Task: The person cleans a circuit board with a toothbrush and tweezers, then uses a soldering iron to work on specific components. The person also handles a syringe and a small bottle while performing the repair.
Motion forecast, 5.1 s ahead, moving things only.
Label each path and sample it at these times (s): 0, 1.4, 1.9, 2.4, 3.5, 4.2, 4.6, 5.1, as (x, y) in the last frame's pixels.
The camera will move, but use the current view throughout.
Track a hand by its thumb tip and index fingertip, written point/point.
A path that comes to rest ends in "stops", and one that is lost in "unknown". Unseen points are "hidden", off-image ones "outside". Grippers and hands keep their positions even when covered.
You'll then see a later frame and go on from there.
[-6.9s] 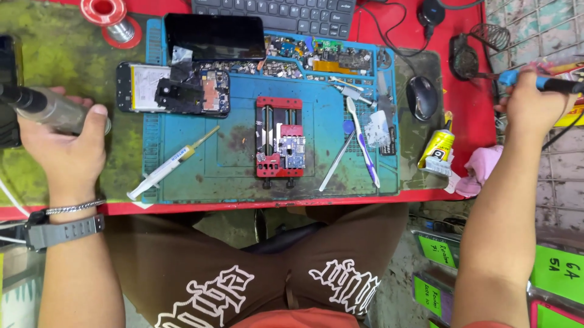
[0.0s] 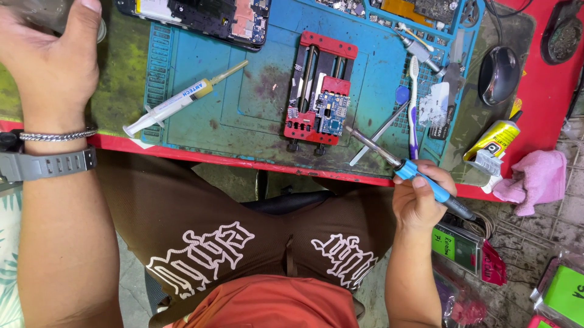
blue-handled soldering iron: (408, 170) (364, 207) (363, 205) (363, 205) (358, 199) (359, 205) (358, 199) (375, 203)
right hand: (416, 180)/(420, 171) (361, 224)/(368, 211) (358, 221)/(363, 208) (358, 221)/(363, 210) (354, 215)/(357, 203) (354, 222)/(358, 209) (353, 216)/(356, 203) (368, 219)/(373, 208)

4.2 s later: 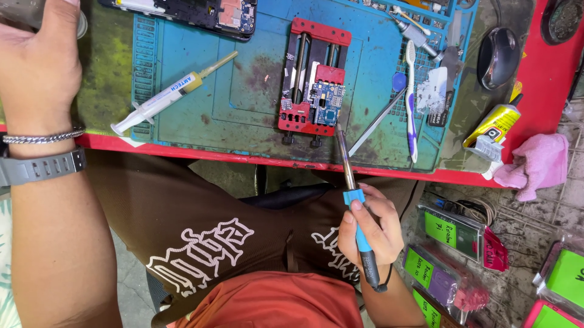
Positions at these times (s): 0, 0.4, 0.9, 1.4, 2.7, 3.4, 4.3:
blue-handled soldering iron: (354, 199) (353, 193) (371, 196) (355, 200) (359, 200) (359, 200) (354, 200)
left hand: outside outside outside outside/(66, 2) outside/(68, 15) outside outside
right hand: (350, 216)/(353, 203) (348, 210)/(351, 197) (363, 212)/(368, 201) (350, 216)/(353, 205) (355, 217)/(358, 206) (356, 216)/(360, 204) (347, 215)/(351, 205)

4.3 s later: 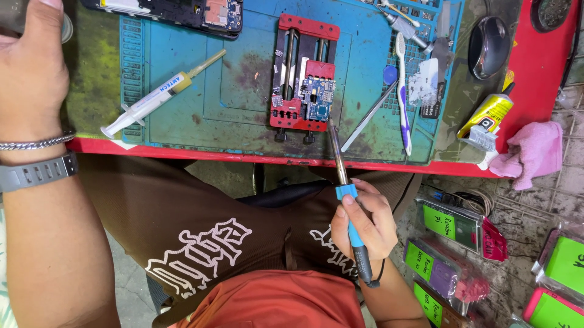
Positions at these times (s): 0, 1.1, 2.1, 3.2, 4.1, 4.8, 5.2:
blue-handled soldering iron: (347, 194) (347, 193) (349, 186) (354, 189) (367, 194) (448, 221) (448, 222)
metal tweezers: (369, 117) (369, 117) (369, 117) (369, 117) (369, 117) (371, 112) (365, 128)
right hand: (341, 210)/(344, 199) (342, 210)/(345, 200) (346, 202)/(348, 190) (351, 205)/(354, 193) (365, 213)/(372, 200) (450, 240)/(459, 228) (448, 239)/(456, 227)

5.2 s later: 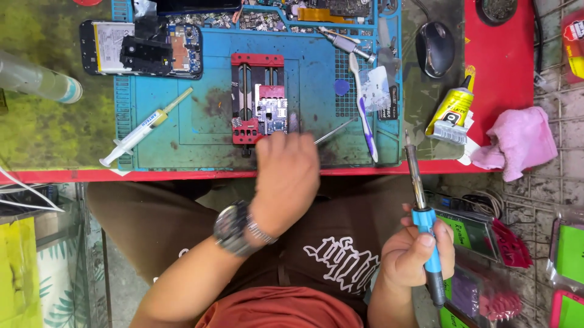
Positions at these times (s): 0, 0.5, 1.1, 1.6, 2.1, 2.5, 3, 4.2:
blue-handled soldering iron: (423, 219) (329, 186) (324, 184) (325, 184) (325, 184) (333, 182) (343, 178) (348, 172)
white and purple toothbrush: (362, 107) (362, 107) (314, 124) (315, 123) (313, 122) (317, 123) (325, 120) (325, 118)
metal tweezers: (327, 137) (228, 150) (239, 121) stops
left hand: (301, 151)/(303, 156) (228, 154)/(225, 150) (226, 121)/(229, 119) (226, 123)/(228, 120) (229, 123)/(228, 120) stops
right hand: (424, 236)/(433, 223) (331, 202)/(336, 188) (327, 196)/(329, 186) (327, 196)/(330, 186) (329, 197)/(330, 186) (339, 194)/(340, 182) (353, 189)/(353, 177) (361, 179)/(357, 168)

